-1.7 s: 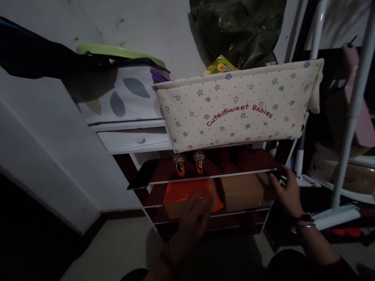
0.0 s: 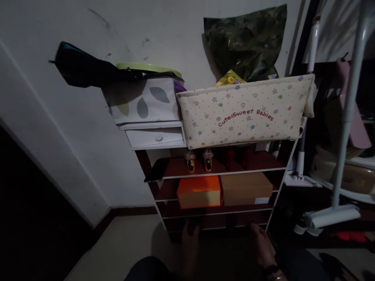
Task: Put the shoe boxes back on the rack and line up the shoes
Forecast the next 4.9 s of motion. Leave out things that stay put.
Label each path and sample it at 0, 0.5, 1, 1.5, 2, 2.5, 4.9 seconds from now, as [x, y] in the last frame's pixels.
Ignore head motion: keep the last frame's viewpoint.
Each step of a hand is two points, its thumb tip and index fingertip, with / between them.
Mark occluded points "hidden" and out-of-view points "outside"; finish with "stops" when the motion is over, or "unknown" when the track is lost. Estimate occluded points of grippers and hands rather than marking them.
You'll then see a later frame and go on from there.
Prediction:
orange shoe box: [199, 191] [199, 191] [199, 191] [199, 191] [199, 191] [199, 191] [184, 194]
glittery gold high heel: [190, 161] [190, 161] [190, 161] [190, 161] [190, 161] [198, 157] [206, 162]
left hand: [200, 222]/[194, 218] [215, 261]/[195, 205] [216, 277]/[193, 214] [220, 270]/[211, 219] [191, 201]/[189, 209] [209, 159]/[200, 151] [180, 208]/[182, 197]
right hand: [252, 223]/[252, 222] [265, 253]/[264, 202] [272, 271]/[268, 211] [268, 258]/[258, 212] [239, 186]/[231, 177] [248, 158]/[249, 145] unknown

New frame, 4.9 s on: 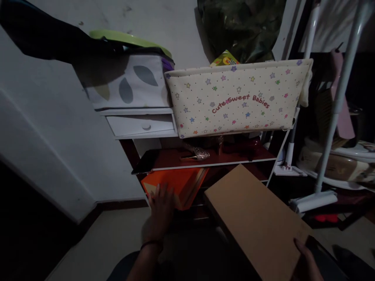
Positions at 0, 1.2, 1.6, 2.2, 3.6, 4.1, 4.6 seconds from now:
brown cardboard shoe box: hidden [248, 179] [248, 179] [248, 179] [248, 179] [249, 182] [241, 183]
left hand: [169, 200]/[172, 189] [172, 206]/[161, 192] [200, 227]/[199, 224] [198, 200]/[194, 213] [214, 188]/[218, 201] [223, 190]/[224, 188] unknown

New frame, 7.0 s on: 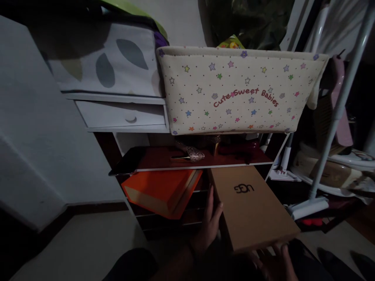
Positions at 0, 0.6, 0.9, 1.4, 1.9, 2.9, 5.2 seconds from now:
orange shoe box: [161, 191] [161, 191] [161, 191] [161, 191] [161, 191] [180, 192] [189, 186]
brown cardboard shoe box: [251, 207] [238, 184] stops
left hand: [219, 202]/[212, 187] [217, 196]/[210, 184] [219, 192]/[212, 182] [220, 189]/[213, 180] [179, 215]/[174, 203] [158, 196]/[161, 192] [169, 190]/[160, 181]
right hand: [282, 243]/[265, 228] [246, 213]/[243, 201] [258, 197]/[265, 186] [253, 199]/[264, 187] [225, 233]/[225, 225] [198, 207]/[201, 197] unknown

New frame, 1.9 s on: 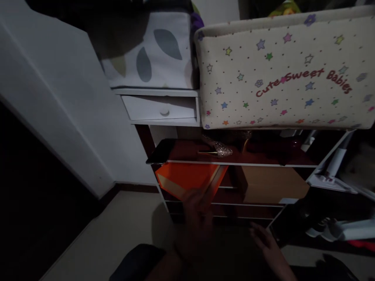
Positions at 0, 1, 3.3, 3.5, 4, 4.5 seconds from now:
orange shoe box: [189, 182] [207, 185] [218, 181] stops
glittery gold high heel: [219, 148] [219, 148] [219, 148] [219, 148] [221, 150] [194, 142]
glittery gold high heel: [246, 140] [246, 140] [246, 140] [246, 140] [245, 143] [235, 146]
left hand: [208, 208]/[203, 196] [187, 186]/[188, 182] [197, 182]/[189, 172] [216, 171]/[212, 156] [224, 159]/[224, 145] [203, 134]/[197, 134]
right hand: [252, 233]/[250, 225] [225, 203]/[227, 193] unknown

